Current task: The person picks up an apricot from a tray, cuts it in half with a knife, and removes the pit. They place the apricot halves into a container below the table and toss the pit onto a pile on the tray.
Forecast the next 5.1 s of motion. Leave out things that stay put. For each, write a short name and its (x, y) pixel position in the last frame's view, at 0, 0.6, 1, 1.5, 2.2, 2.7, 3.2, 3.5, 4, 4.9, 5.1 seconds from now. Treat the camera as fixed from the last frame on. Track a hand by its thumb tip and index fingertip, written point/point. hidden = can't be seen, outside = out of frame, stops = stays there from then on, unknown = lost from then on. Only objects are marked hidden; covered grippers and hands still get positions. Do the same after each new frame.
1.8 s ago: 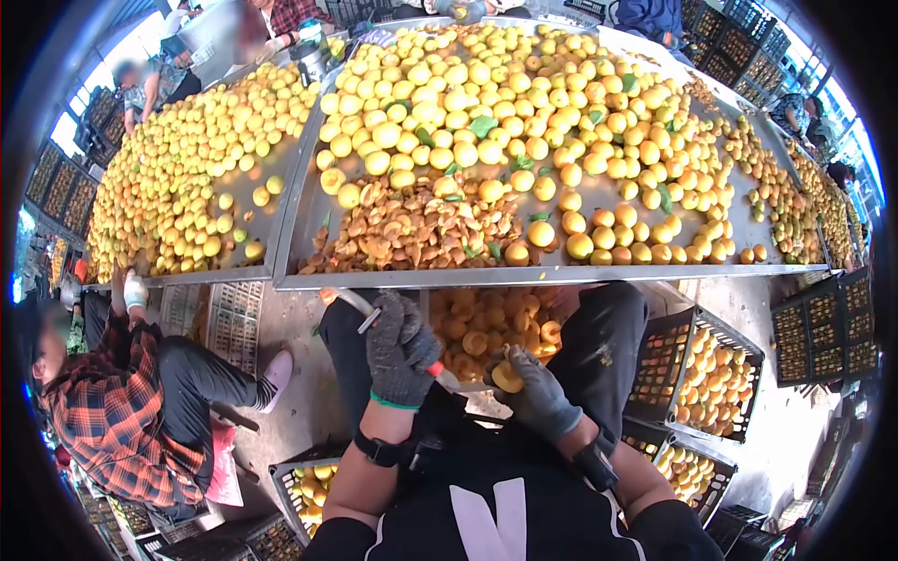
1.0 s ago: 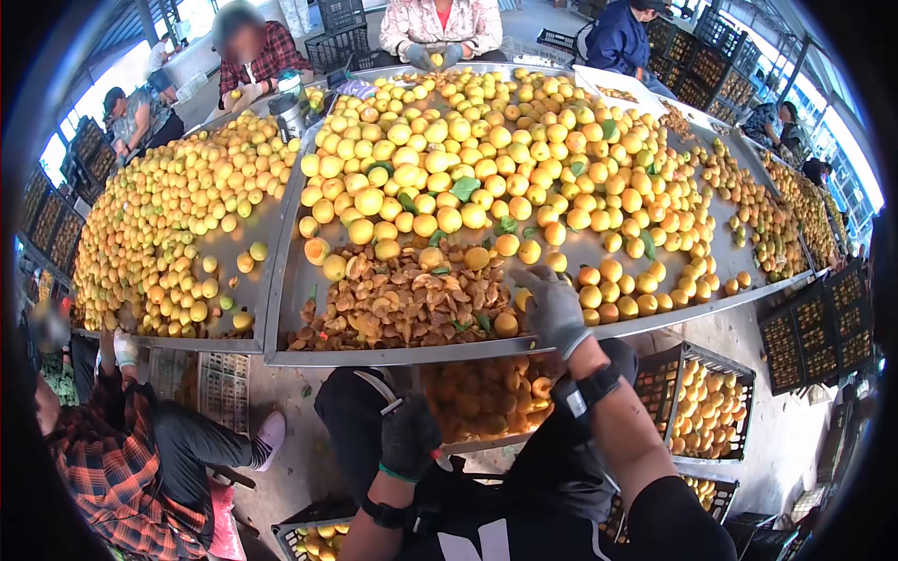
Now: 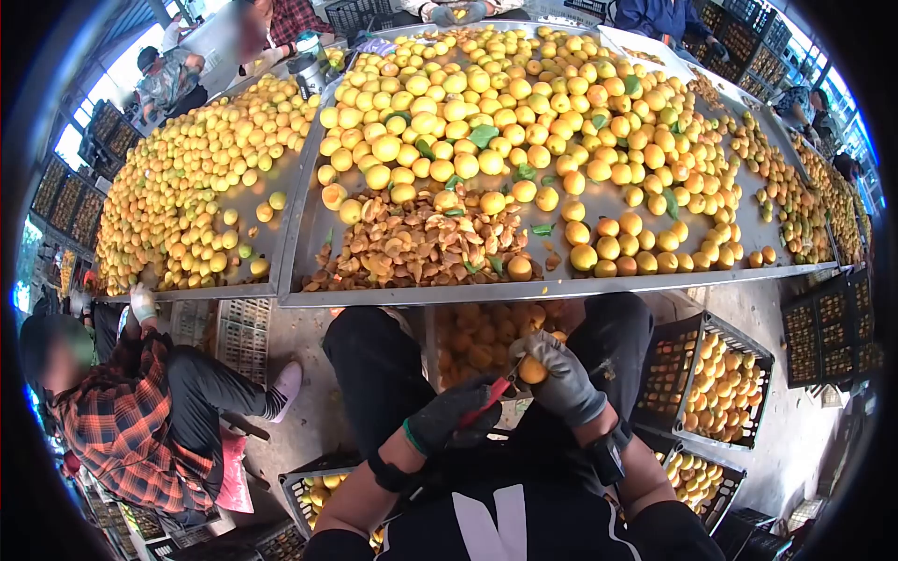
red-handled curved knife: (500, 386) (483, 365) (487, 368) (496, 383) (488, 389) (491, 392) (489, 389) (491, 387) (452, 359) (493, 423) (490, 421)
yellow apricot: (532, 369) (532, 371) (527, 373) (517, 388) (514, 391) (512, 395) (506, 389) (500, 395) (541, 357) (534, 406) (525, 411)
left hand: (488, 393)/(507, 387) (481, 391)/(467, 368) (489, 393)/(474, 371) (479, 400)/(478, 379) (474, 407)/(471, 385) (472, 410)/(473, 386) (484, 409)/(484, 391) (497, 416)/(486, 386) (481, 377)/(461, 345) (484, 427)/(493, 401) (482, 424)/(490, 400)
right hand: (540, 339)/(520, 351) (552, 362)/(524, 361) (545, 367)/(524, 349) (526, 390)/(519, 362) (525, 394)/(520, 367) (514, 406)/(516, 374) (499, 395)/(504, 377) (492, 406)/(500, 378) (538, 363)/(532, 329) (533, 431)/(535, 393) (528, 434)/(528, 398)

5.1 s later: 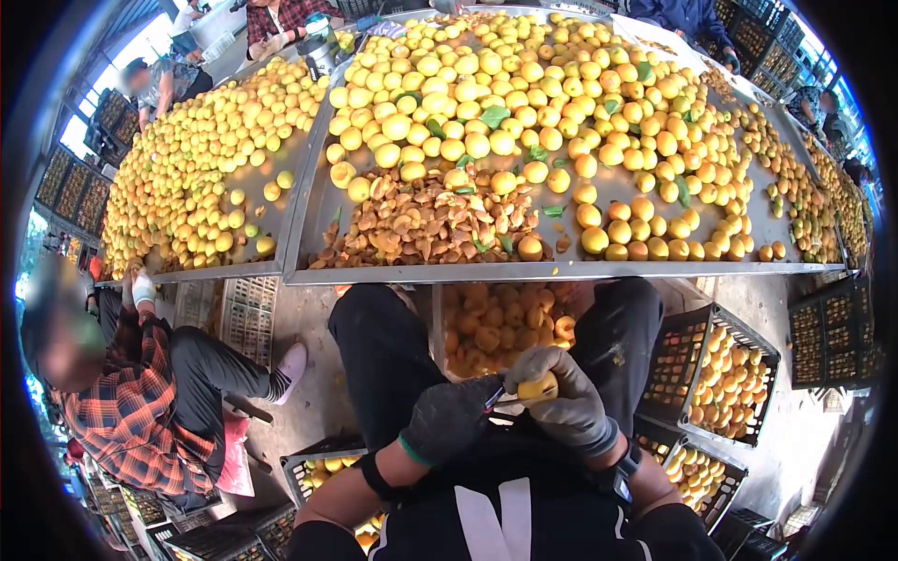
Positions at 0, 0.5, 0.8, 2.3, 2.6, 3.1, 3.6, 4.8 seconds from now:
red-handled curved knife: (497, 403) (498, 397) (489, 376) (492, 365) (493, 361) (472, 357) (506, 377) (457, 319)
yellow apricot: (537, 387) (529, 379) (520, 361) (510, 352) (511, 350) (532, 353) hidden (515, 354)
left hand: (489, 406)/(497, 381) (495, 406)/(492, 377) (489, 391)/(485, 362) (477, 378)/(479, 352) (479, 374)/(481, 345) (505, 382)/(475, 312) (527, 396)/(530, 339) (504, 321)/(506, 302)
right hand: (538, 416)/(538, 378) (515, 409)/(514, 356) (505, 385)/(512, 330) (522, 355)/(501, 339) (518, 356)/(503, 344) (557, 340)/(518, 347) (513, 372)/(520, 345) (536, 345)/(512, 328)

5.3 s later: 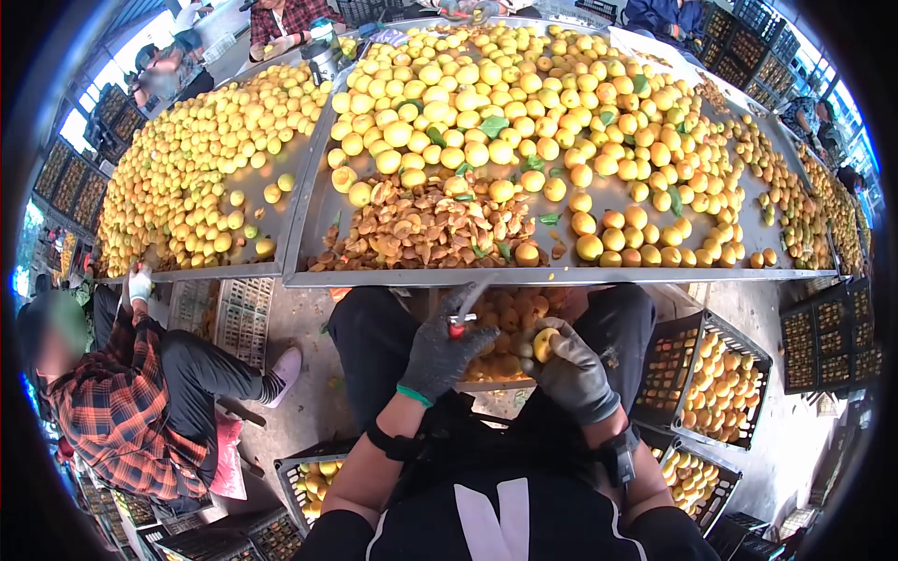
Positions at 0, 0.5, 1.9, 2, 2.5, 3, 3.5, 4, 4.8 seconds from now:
red-handled curved knife: (459, 318) (433, 319) (401, 327) (405, 335) (408, 341) (411, 334) (433, 331) (418, 322) (384, 311)
yellow apricot: (546, 345) (535, 292) (488, 392) (492, 395) (495, 392) (498, 396) (495, 399) (498, 389) hidden
left hand: (487, 330)/(472, 292) (466, 328)/(471, 310) (438, 316)/(442, 295) (440, 322)/(448, 306) (438, 323)/(443, 313) (446, 320)/(451, 316) (477, 325)/(477, 321) (452, 311)/(456, 307) (400, 296)/(405, 307)
right hand: (554, 340)/(545, 324) (522, 303)/(523, 281) (488, 386)/(475, 369) (490, 396)/(479, 373) (485, 402)/(482, 370) (484, 411)/(485, 381) (481, 412)/(488, 383) (488, 404)/(488, 370) (512, 225)/(511, 219)

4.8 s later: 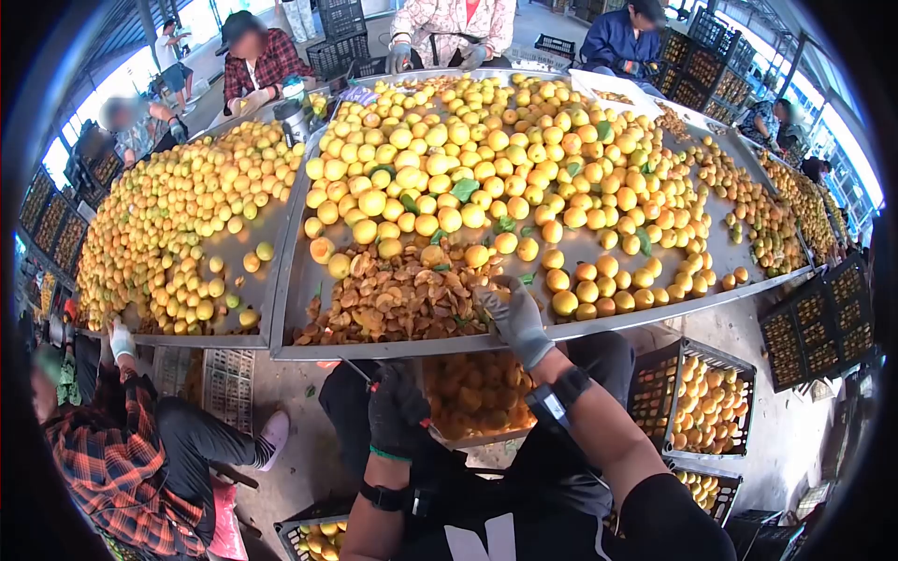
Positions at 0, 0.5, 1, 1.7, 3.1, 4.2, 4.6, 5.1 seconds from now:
red-handled curved knife: (376, 386) (396, 386) (408, 383) (492, 417) (468, 400) (499, 418) (501, 431) (503, 444)
orange apricot: (557, 280) (557, 280) (556, 266) (516, 418) (543, 394) (525, 425) (523, 430) (521, 436)
left hand: (390, 370)/(395, 381) (414, 377)/(421, 381) (434, 380)/(433, 383) (490, 438)/(491, 428) (483, 435)/(479, 428) (497, 441)/(483, 425) (486, 451)/(483, 430) (494, 463)/(492, 437)
right hand: (490, 293)/(488, 286) (506, 375)/(503, 359) (553, 273)/(559, 263) (518, 398)/(500, 398) (563, 390)/(540, 374) (533, 448)/(524, 406) (529, 451)/(525, 412) (516, 452)/(519, 425)

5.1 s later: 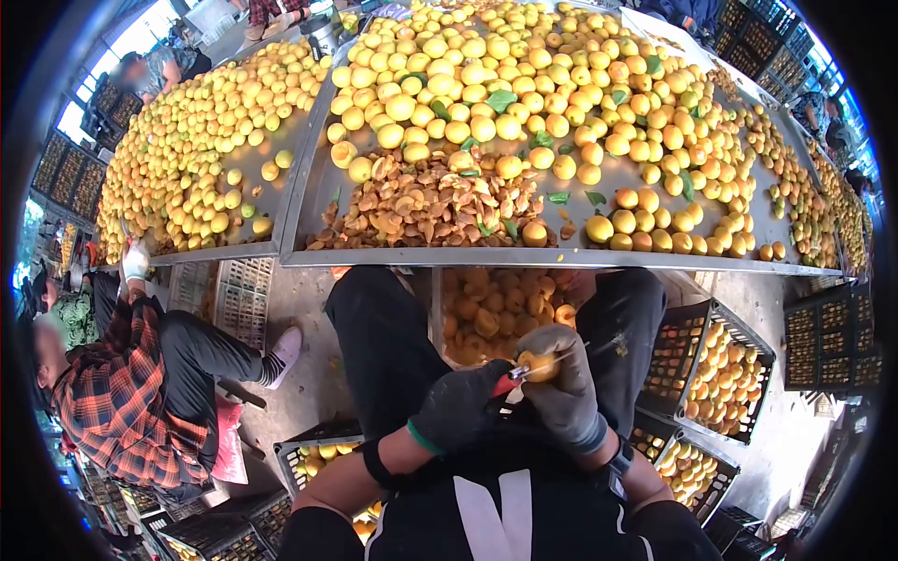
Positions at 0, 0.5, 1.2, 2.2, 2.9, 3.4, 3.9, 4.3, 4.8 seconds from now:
red-handled curved knife: (516, 373) (492, 331) (507, 374) (501, 361) (500, 340) (493, 333) (495, 336) (505, 339) (498, 335)
orange apricot: (537, 365) (538, 345) (554, 348) (539, 339) (525, 321) (514, 313) (516, 322) (524, 330) (528, 322)
left hand: (504, 393)/(505, 363) (516, 365)/(497, 331) (501, 387)/(501, 360) (503, 374)/(498, 344) (500, 358)/(492, 331) (488, 343)/(486, 316) (484, 347)/(487, 315) (498, 357)/(512, 305) (521, 342)/(513, 287)
right hand: (529, 384)/(537, 351) (534, 366)/(541, 325) (540, 388)/(557, 335) (522, 365)/(528, 313) (528, 331)/(520, 296) (521, 320)/(509, 291) (518, 329)/(504, 308) (514, 348)/(514, 313) (531, 339)/(523, 298)

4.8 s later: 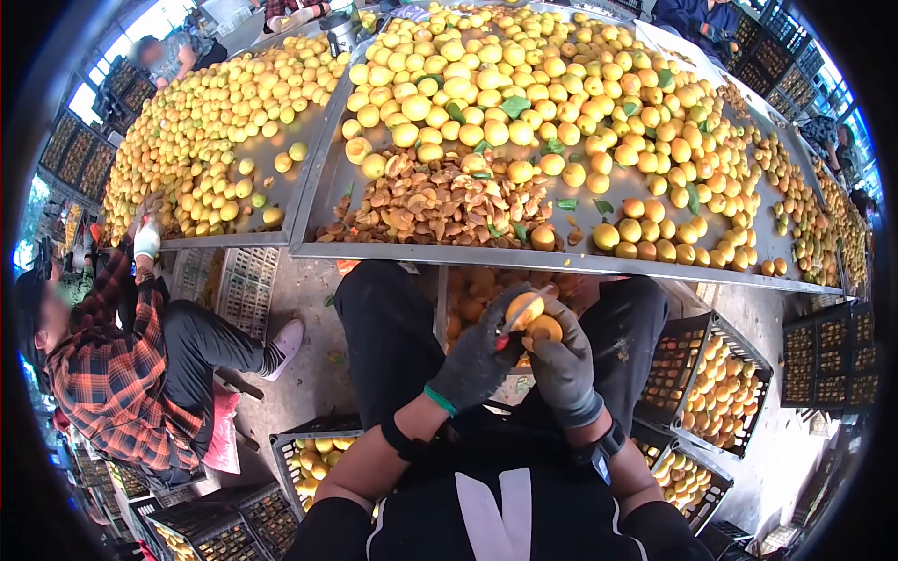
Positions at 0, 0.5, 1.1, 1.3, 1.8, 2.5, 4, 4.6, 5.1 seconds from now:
red-handled curved knife: (505, 332) (483, 316) (479, 304) (432, 289) (428, 309) (432, 308) (401, 298) (435, 300) (455, 302)
orange apricot: (535, 321) (557, 339) (518, 361) (505, 368) (499, 373) (501, 372) (519, 283) hidden hidden
left hand: (527, 340)/(522, 286) (495, 337)/(479, 279) (501, 312)/(498, 271) (469, 290)/(466, 275) (463, 304)/(461, 298) (466, 296)/(461, 291) (433, 290)/(427, 293) (462, 302)/(455, 304) (480, 312)/(476, 310)
right hand: (537, 337)/(531, 297) (572, 327)/(554, 320) (484, 373)/(471, 376) (492, 368)/(489, 351) (488, 382)/(482, 356) (488, 381)/(493, 350) (527, 259)/(511, 269) (626, 209)/(622, 193) (639, 182)/(631, 176)

